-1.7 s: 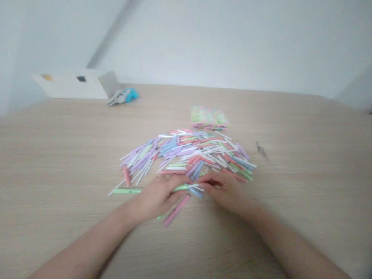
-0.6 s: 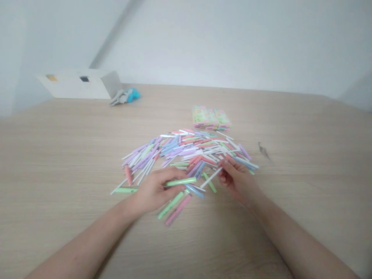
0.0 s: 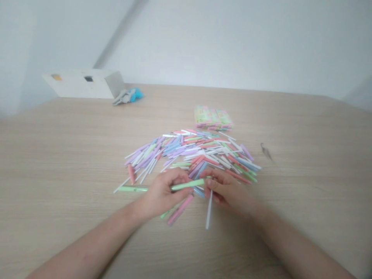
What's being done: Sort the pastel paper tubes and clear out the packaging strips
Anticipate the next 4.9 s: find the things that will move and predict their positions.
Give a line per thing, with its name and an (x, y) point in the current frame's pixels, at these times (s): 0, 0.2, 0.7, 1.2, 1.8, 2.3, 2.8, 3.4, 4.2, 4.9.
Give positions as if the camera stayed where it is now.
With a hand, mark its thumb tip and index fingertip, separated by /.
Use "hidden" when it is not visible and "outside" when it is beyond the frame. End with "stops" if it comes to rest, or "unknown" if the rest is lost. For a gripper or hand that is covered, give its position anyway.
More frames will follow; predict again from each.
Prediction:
green tube barrel: (188, 184) (191, 187) (203, 185) (201, 185) (197, 196) (196, 184) (200, 183) (208, 177) (206, 179) (206, 181)
thin white stick: (209, 209) (207, 207) (216, 198) (210, 213) (231, 225) (223, 220) (222, 211) (232, 203) (230, 205) (229, 211)
left hand: (192, 189)/(189, 186) (195, 198)/(195, 186) (193, 206)/(204, 193) (194, 206)/(208, 199) (193, 189)/(195, 172) (192, 179)/(192, 176) (192, 182)/(197, 184) (192, 185)/(197, 183) (196, 186)/(198, 192) (195, 185)/(198, 188)
right hand: (205, 180)/(201, 181) (206, 179)/(205, 182) (212, 171)/(210, 178) (204, 183)/(204, 187) (198, 197)/(195, 202) (199, 186)/(199, 182) (210, 175)/(211, 175) (219, 164)/(222, 168) (217, 166)/(218, 170) (216, 174)/(217, 174)

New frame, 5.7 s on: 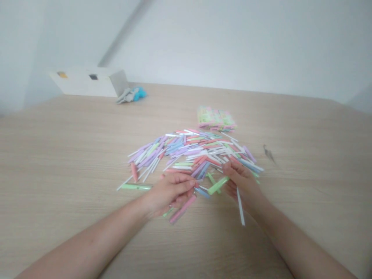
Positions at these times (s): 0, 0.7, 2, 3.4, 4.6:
green tube barrel: (218, 185) (205, 203) (203, 207) (214, 174) (206, 181)
thin white stick: (240, 206) (227, 219) (226, 221) (227, 199) (223, 210)
left hand: (198, 182)/(200, 187) (198, 189)/(205, 187) (196, 192)/(201, 184) (194, 177)/(193, 173) (197, 186)/(193, 183)
right hand: (223, 165)/(226, 175) (206, 184)/(205, 188) (204, 188)/(202, 192) (223, 163)/(224, 172) (214, 170)/(216, 178)

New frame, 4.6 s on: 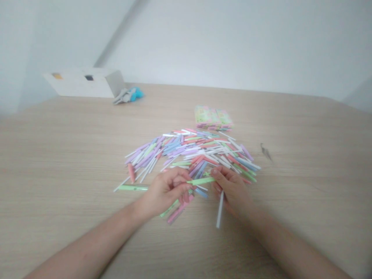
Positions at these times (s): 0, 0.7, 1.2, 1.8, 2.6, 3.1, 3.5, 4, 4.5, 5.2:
green tube barrel: (203, 181) (201, 183) (195, 182) (188, 181) (183, 190) (183, 189) (185, 190) (184, 188) (181, 184) (181, 184)
thin white stick: (220, 209) (220, 212) (218, 218) (219, 193) (206, 171) (203, 180) (203, 183) (201, 181) (198, 176) (197, 176)
left hand: (194, 186)/(190, 183) (195, 192)/(189, 185) (194, 186)/(195, 181) (189, 178)/(189, 174) (192, 180)/(191, 193) (193, 185)/(197, 189) (195, 191)/(202, 192) (194, 187)/(198, 190) (192, 181)/(192, 190) (192, 181)/(193, 189)
right hand: (211, 169)/(214, 178) (210, 171)/(212, 179) (206, 174)/(208, 181) (215, 164)/(217, 171) (218, 167)/(222, 166) (213, 174)/(219, 170) (206, 183)/(207, 180) (214, 170)/(210, 172) (211, 176)/(207, 172) (209, 179)/(208, 178)

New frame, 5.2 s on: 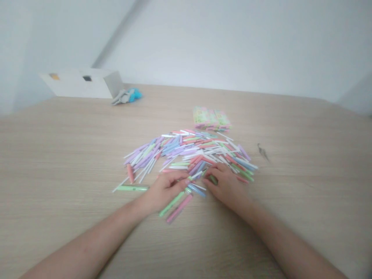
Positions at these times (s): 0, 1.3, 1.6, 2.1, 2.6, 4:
thin white stick: (196, 176) (197, 179) (198, 181) (198, 181) (199, 185) (196, 178)
left hand: (191, 181)/(192, 189) (191, 185)/(194, 190) (191, 186)/(196, 188) (191, 186)/(197, 188) (193, 189)/(196, 194) (191, 184)/(192, 191)
right hand: (207, 179)/(207, 178) (212, 174)/(209, 171) (213, 175)/(209, 172) (214, 175)/(210, 172) (207, 183)/(203, 183) (214, 177)/(219, 180)

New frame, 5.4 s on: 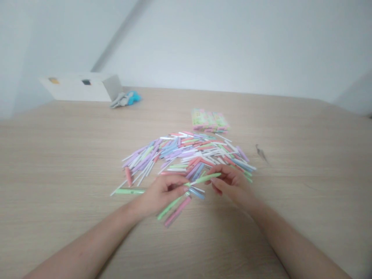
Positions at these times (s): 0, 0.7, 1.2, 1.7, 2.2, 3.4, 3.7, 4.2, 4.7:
green tube barrel: (179, 188) (180, 188) (181, 188) (181, 189) (180, 188) (181, 188) (181, 188) (189, 182) (189, 179)
green tapered tube: (208, 177) (203, 181) (202, 184) (199, 187) (201, 185) (200, 187) (198, 186) (207, 180) (204, 179)
left hand: (189, 188)/(192, 192) (189, 191)/(195, 188) (190, 193)/(196, 191) (190, 194)/(197, 189) (189, 192)/(196, 187) (189, 193)/(197, 188) (189, 193)/(197, 188) (183, 181)/(189, 182) (182, 179)/(187, 178)
right hand: (210, 179)/(209, 175) (205, 184)/(203, 183) (204, 186)/(203, 187) (205, 184)/(209, 198) (203, 188)/(204, 187) (202, 189)/(203, 192) (202, 188)/(201, 191) (208, 180)/(205, 181) (207, 177)/(208, 181)

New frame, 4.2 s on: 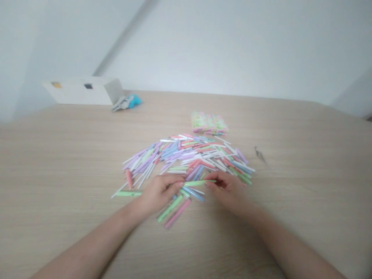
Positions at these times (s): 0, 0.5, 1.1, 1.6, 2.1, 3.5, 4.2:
green tube barrel: (189, 184) (189, 181) (188, 177) (186, 174) (188, 175) (246, 153) (249, 151)
left hand: (183, 183)/(189, 184) (182, 181)/(187, 180) (178, 178)/(180, 176) (176, 174)/(178, 172) (177, 175)/(177, 171) (174, 177)/(175, 170) (173, 178)/(177, 176)
right hand: (207, 182)/(204, 183) (207, 179)/(207, 183) (208, 175)/(210, 182) (209, 179)/(206, 178) (208, 181)/(205, 180) (252, 163)/(253, 168) (241, 163)/(239, 163)

